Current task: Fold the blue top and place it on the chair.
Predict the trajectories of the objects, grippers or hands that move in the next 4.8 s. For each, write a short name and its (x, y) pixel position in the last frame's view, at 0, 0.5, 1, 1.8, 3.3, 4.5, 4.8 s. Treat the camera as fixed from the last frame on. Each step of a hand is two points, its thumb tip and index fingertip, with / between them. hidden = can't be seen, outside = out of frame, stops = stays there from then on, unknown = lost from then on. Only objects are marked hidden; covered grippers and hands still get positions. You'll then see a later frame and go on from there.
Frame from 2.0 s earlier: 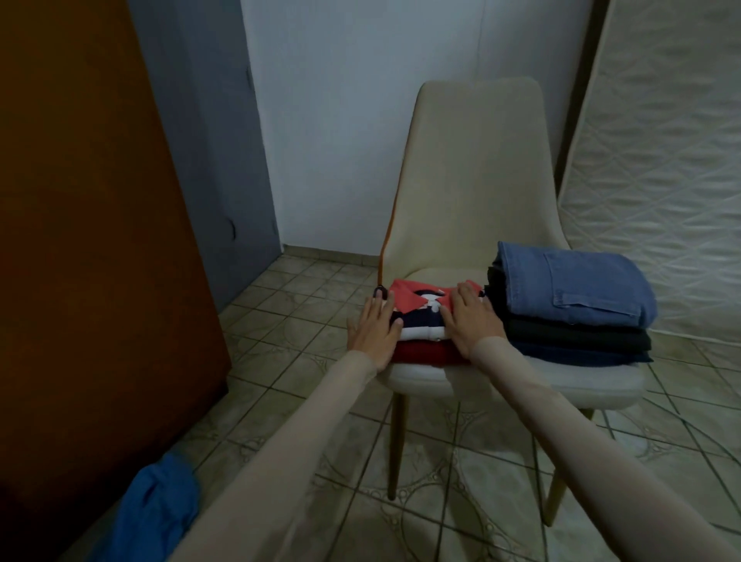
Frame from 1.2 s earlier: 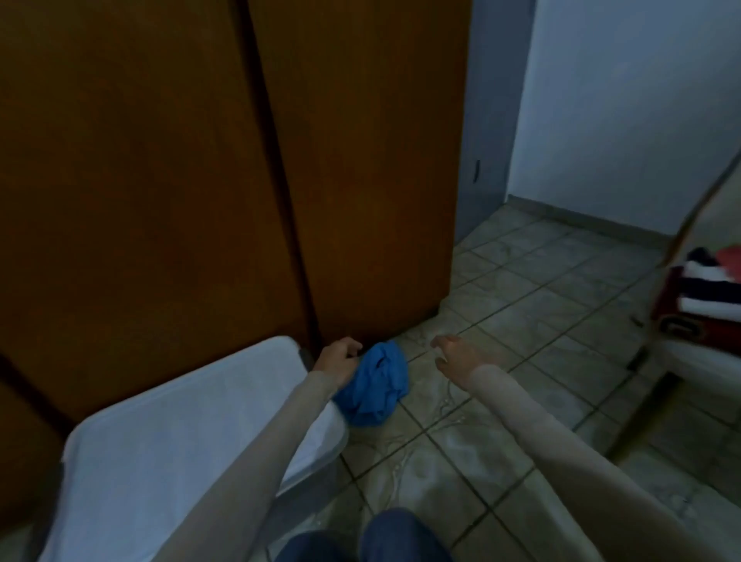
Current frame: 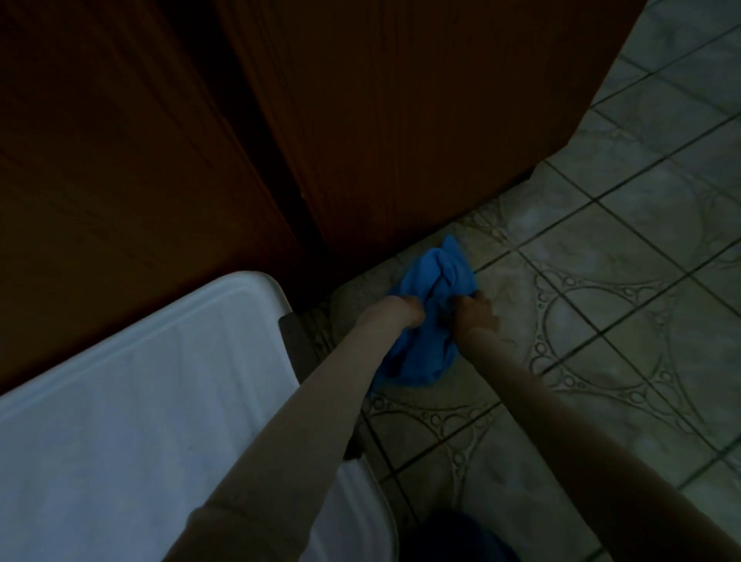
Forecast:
blue polo shirt: (431, 313) (439, 316) (388, 458) outside hidden outside outside
left hand: (422, 316)/(413, 311) (432, 299)/(426, 284) (206, 126)/(244, 169) unknown
right hand: (445, 308)/(451, 298) (442, 250)/(452, 254) (306, 229)/(358, 189) unknown

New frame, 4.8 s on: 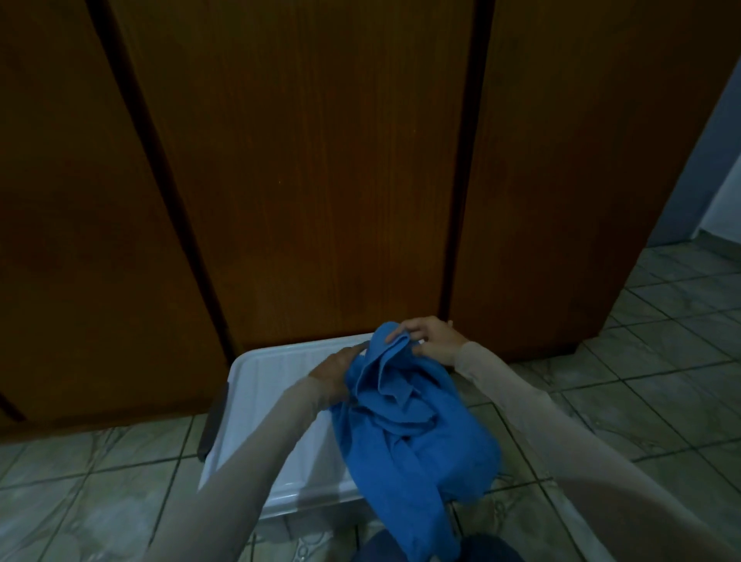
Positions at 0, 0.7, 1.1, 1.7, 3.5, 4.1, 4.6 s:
blue polo shirt: (412, 438) (404, 430) (403, 415) (409, 363) (361, 419) (353, 420) (353, 436)
left hand: (364, 399)/(371, 344) (357, 323)/(356, 311) (355, 293)/(352, 283) (338, 161)/(339, 188) (289, 269)/(290, 268) (289, 356)/(296, 347) (318, 391)/(311, 376)
right hand: (412, 351)/(386, 343) (418, 349)/(419, 352) (438, 291)/(445, 279) (481, 167)/(493, 180) (409, 260)/(422, 266) (372, 343)/(371, 332) unknown

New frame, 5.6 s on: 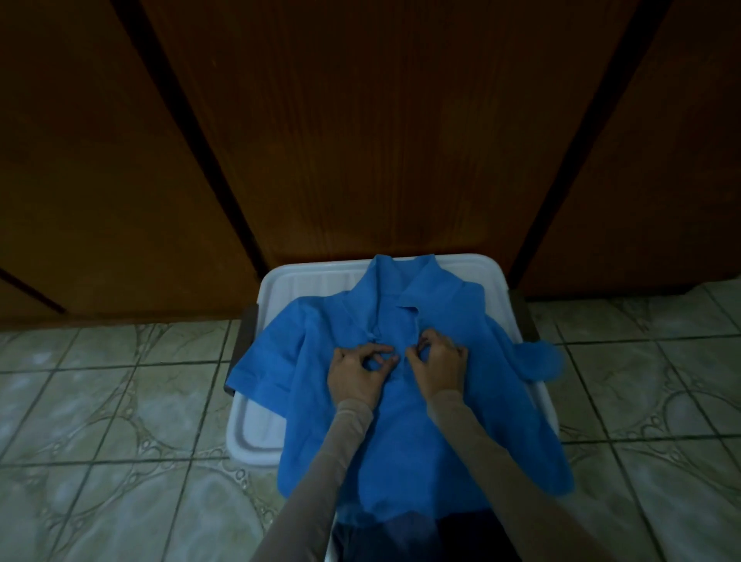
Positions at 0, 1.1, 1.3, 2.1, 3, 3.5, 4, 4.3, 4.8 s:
blue polo shirt: (401, 400) (404, 399) (404, 400) (404, 402) (402, 400) (404, 399) (406, 405) (409, 417) (407, 422)
left hand: (396, 352)/(390, 347) (398, 352)/(400, 351) (402, 352)/(404, 354) (407, 345)/(405, 352) (406, 354)/(404, 352) (406, 358)/(398, 347) (393, 375)/(379, 338) (389, 394)/(381, 354) (386, 366)/(394, 357)
right hand: (409, 346)/(418, 351) (411, 351)/(413, 353) (411, 351)/(413, 352) (406, 356)/(410, 357) (405, 355)/(409, 359) (414, 355)/(409, 356) (429, 362)/(431, 366) (430, 383)/(432, 374) (405, 334)/(426, 332)

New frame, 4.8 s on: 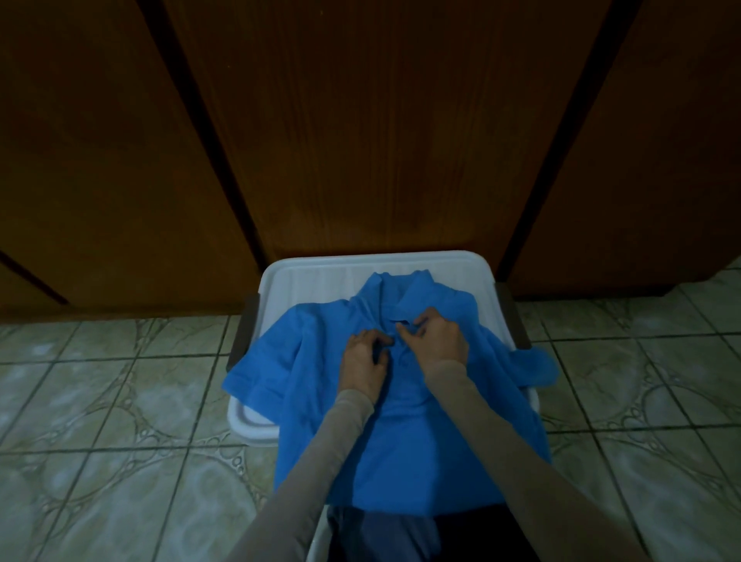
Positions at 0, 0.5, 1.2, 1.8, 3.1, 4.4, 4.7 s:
left hand: (380, 351)/(388, 343) (400, 342)/(396, 343) (396, 342)/(398, 343) (396, 337)/(394, 344) (400, 338)/(394, 345) (385, 340)/(381, 336) (379, 359)/(366, 324)
right hand: (398, 321)/(418, 320) (409, 342)/(425, 342) (407, 347)/(410, 343) (414, 343)/(406, 344) (401, 345)/(405, 346) (419, 347)/(414, 340) (426, 350)/(430, 322)

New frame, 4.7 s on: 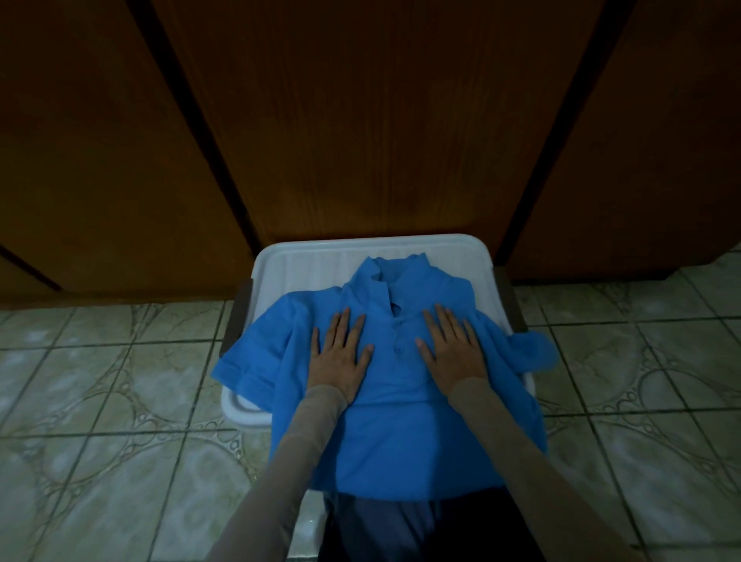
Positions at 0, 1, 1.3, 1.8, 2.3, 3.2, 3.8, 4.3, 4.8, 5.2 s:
blue polo shirt: (398, 387) (396, 411) (396, 411) (393, 415) (399, 411) (397, 407) (392, 405) (396, 407) (399, 406) (397, 400)
left hand: (373, 345)/(360, 310) (388, 291)/(362, 314) (369, 325)/(364, 327) (357, 355)/(359, 340) (350, 332)/(356, 332) (336, 348)/(343, 311) (336, 320)/(322, 323) (348, 319)/(329, 282) (342, 291)/(347, 290) (366, 292)/(366, 263)
right hand: (420, 336)/(425, 308) (401, 328)/(413, 310) (423, 319)/(441, 303) (374, 306)/(346, 260) (391, 284)/(385, 279) (374, 284)/(381, 278) (370, 274)/(372, 267) (380, 313)/(389, 273) (420, 322)/(436, 308) (417, 306)/(417, 295)

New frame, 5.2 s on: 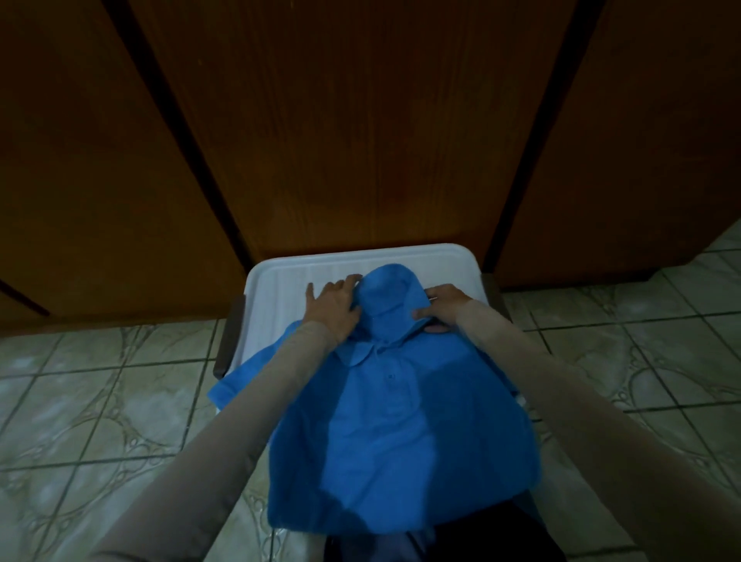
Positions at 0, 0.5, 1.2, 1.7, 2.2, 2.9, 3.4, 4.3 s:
left hand: (358, 303)/(358, 275) (366, 282)/(368, 293) (361, 286)/(356, 298) (364, 277)/(372, 291) (367, 270)/(364, 292) (377, 308)/(372, 299) (388, 309)/(391, 282) (398, 292)/(409, 294)
right hand: (409, 314)/(409, 304) (421, 326)/(421, 327) (424, 322)/(413, 323) (431, 312)/(428, 311) (430, 291)/(416, 298) (458, 289)/(462, 289) (421, 293)/(413, 286) (435, 317)/(435, 301)

